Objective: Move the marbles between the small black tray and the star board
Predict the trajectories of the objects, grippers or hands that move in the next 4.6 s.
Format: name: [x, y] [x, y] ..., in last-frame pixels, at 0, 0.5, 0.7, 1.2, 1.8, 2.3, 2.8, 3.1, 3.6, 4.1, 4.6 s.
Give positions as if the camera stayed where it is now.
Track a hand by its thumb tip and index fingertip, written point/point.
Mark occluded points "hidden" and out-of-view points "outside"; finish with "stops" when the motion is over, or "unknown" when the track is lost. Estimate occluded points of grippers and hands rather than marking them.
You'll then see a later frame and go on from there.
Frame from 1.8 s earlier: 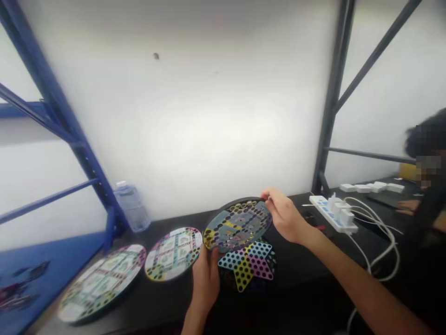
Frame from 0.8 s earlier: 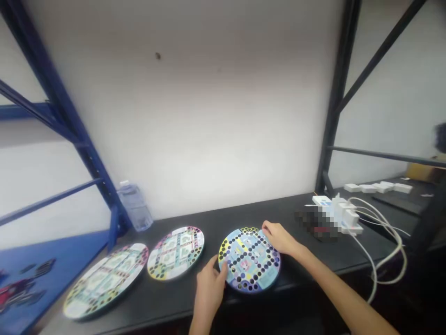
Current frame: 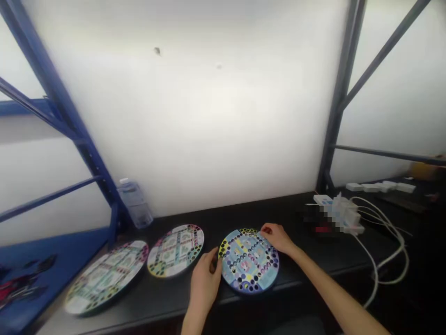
round game lid with blue printed top and black tray underside: [249, 260] [246, 261] [246, 262] [246, 259] [246, 258] [248, 259] [247, 259] [247, 259] [248, 260] [246, 246] [244, 222]
left hand: [221, 259]/[219, 250] [232, 283]/[222, 253] [235, 299]/[223, 254] [225, 284]/[217, 255] [240, 295]/[228, 248] [244, 297]/[227, 250] [246, 296]/[228, 252] [246, 296]/[226, 249] [245, 295]/[226, 249] [244, 278]/[226, 239] [242, 242]/[229, 218]
right hand: [262, 233]/[262, 234] [260, 232]/[267, 240] [259, 232]/[267, 241] [267, 239]/[275, 251] [264, 244]/[262, 226] [266, 245]/[264, 230] [265, 242]/[265, 232] [266, 242]/[268, 231] [266, 241]/[268, 235] [263, 232]/[264, 228] [260, 214]/[259, 211]

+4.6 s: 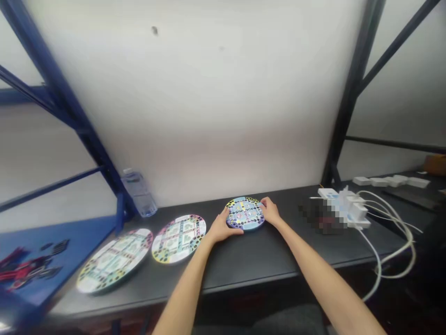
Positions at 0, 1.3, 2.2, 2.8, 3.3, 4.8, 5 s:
left hand: [242, 233]/[230, 209] [218, 216]/[219, 211] unknown
right hand: [261, 206]/[260, 203] [271, 212]/[269, 206] stops

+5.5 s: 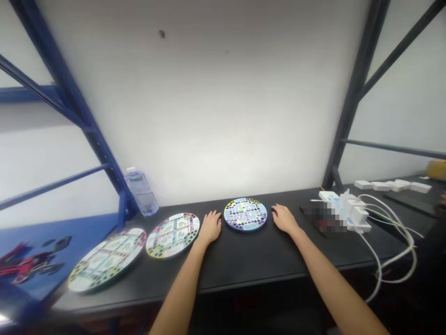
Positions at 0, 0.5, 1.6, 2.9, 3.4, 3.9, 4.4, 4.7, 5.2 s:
round game lid with blue printed top and black tray underside: [245, 214] [245, 214] [245, 214] [248, 218] [249, 221] stops
left hand: [220, 219]/[222, 213] [220, 220]/[222, 214] [220, 219]/[222, 214] [228, 218]/[231, 219] [230, 220]/[226, 229] stops

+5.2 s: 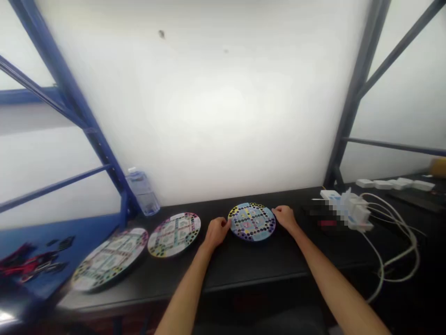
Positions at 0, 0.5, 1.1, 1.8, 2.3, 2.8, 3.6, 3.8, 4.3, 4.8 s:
round game lid with blue printed top and black tray underside: [252, 221] [252, 224] [253, 224] [250, 227] [250, 224] [262, 203] [264, 193] [259, 208] [255, 208] [245, 208]
round Chinese checkers star board: hidden hidden hidden hidden hidden [251, 231] [249, 242] [246, 250] stops
left hand: [230, 220]/[227, 229] [231, 220]/[227, 229] [232, 219]/[228, 226] [231, 219]/[228, 221] [230, 217]/[228, 219] [228, 218]/[228, 219] [222, 234]/[225, 231] [218, 241]/[223, 238] stops
right hand: [274, 209]/[273, 214] [274, 209]/[276, 217] [271, 212]/[273, 214] [264, 216]/[267, 212] [265, 211]/[266, 207] [278, 200]/[277, 200] [276, 195]/[273, 188] [262, 217]/[259, 215] [263, 222]/[257, 222] [262, 218]/[255, 221]

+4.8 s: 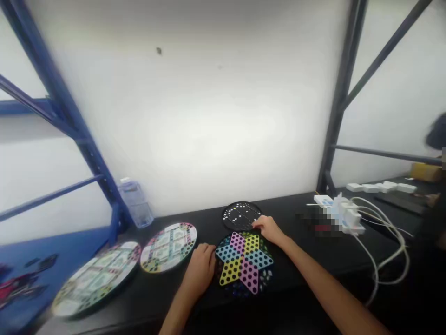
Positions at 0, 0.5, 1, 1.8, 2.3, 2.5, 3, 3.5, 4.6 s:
handful of small yellow marbles: hidden hidden hidden hidden [253, 232] [258, 217] hidden hidden hidden
right hand: [260, 226]/[253, 229] [266, 224]/[258, 221] [259, 225]/[257, 226] [255, 236]/[250, 239] [251, 226]/[252, 228] [258, 217]/[258, 218] [247, 219]/[252, 225] [247, 239]/[251, 240] [247, 234]/[246, 234]

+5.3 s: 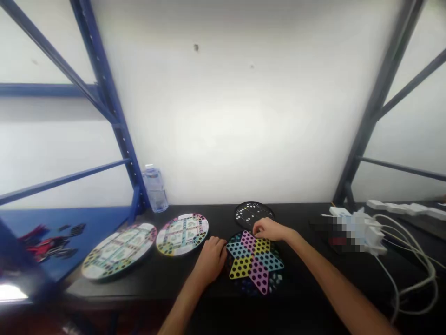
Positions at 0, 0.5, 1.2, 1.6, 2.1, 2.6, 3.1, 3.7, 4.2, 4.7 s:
right hand: [258, 236]/[255, 236] [270, 210]/[269, 218] [257, 235]/[253, 232] [255, 233]/[255, 233] [270, 212]/[274, 220] [254, 224]/[254, 228] [254, 235]/[251, 234] [269, 214]/[270, 217] [258, 224]/[265, 233] [256, 233]/[258, 233]

